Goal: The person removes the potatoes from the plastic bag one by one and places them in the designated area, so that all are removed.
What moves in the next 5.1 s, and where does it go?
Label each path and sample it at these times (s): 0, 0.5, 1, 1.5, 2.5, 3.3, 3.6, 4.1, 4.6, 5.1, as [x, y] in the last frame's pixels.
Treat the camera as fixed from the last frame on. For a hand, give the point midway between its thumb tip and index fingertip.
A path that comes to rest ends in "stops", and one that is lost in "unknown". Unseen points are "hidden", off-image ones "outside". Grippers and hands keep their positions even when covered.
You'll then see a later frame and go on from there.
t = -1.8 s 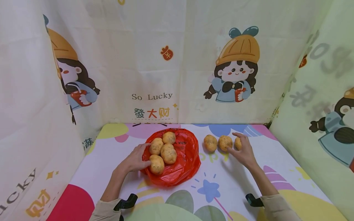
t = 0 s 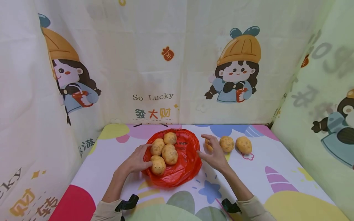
yellow potato: [170, 154] [170, 154] [170, 154] [170, 154] [170, 154] [169, 154] [169, 154] [170, 154] [173, 156] [178, 157]
right hand: [199, 145] [193, 148] [186, 149] [181, 150] [171, 152] [167, 154] [167, 155] [169, 154] [172, 156] [177, 158]

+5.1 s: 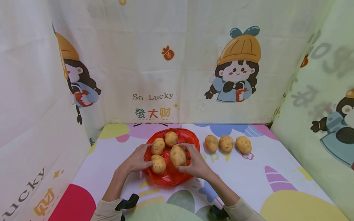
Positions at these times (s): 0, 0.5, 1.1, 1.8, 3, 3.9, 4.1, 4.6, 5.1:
yellow potato: [178, 157] [186, 159] [198, 158] [209, 158] [215, 161] [212, 161] stops
right hand: [177, 157] [185, 160] [197, 159] [209, 159] [216, 162] [212, 158] [209, 157] [199, 156] [186, 156]

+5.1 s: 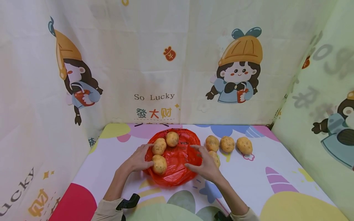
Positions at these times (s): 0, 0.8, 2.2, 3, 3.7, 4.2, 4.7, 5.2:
yellow potato: [159, 165] [159, 165] [159, 164] [159, 164] [163, 163] [171, 163] [178, 164] [186, 163]
right hand: [187, 157] [173, 159] [158, 163] [157, 165] [162, 163] [170, 164] [178, 164] [186, 164]

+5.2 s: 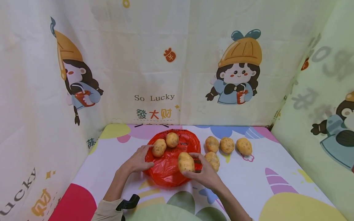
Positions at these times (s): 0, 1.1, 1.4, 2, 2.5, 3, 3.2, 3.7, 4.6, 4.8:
yellow potato: [186, 164] [208, 157] [214, 156] [223, 157] [228, 159] [230, 163] [230, 163] [231, 163] [228, 163] [228, 163]
right hand: [186, 164] [210, 158] [215, 157] [225, 157] [229, 161] [231, 165] [231, 165] [231, 164] [227, 160] [225, 157]

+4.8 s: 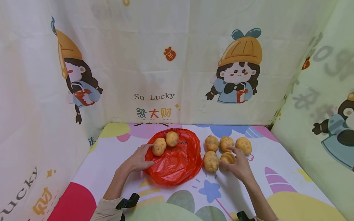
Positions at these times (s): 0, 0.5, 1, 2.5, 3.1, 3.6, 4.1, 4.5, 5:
right hand: [225, 156] [214, 152] [203, 150] [179, 145] [175, 142] [174, 141] [173, 141] stops

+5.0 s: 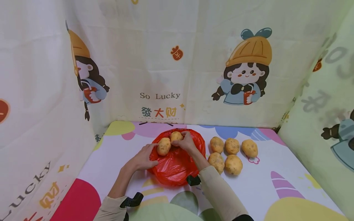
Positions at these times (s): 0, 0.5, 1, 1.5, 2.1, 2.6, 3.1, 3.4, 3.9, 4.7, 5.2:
small round yellow potato: [176, 139] [176, 139] [177, 137] [177, 140] [178, 141] [181, 145] [183, 148] [187, 149] [192, 150] [204, 152] [211, 153]
right hand: [177, 139] [178, 139] [178, 138] [179, 140] [181, 142] [183, 147] [186, 151] [188, 152] [194, 153] [207, 155] [214, 157]

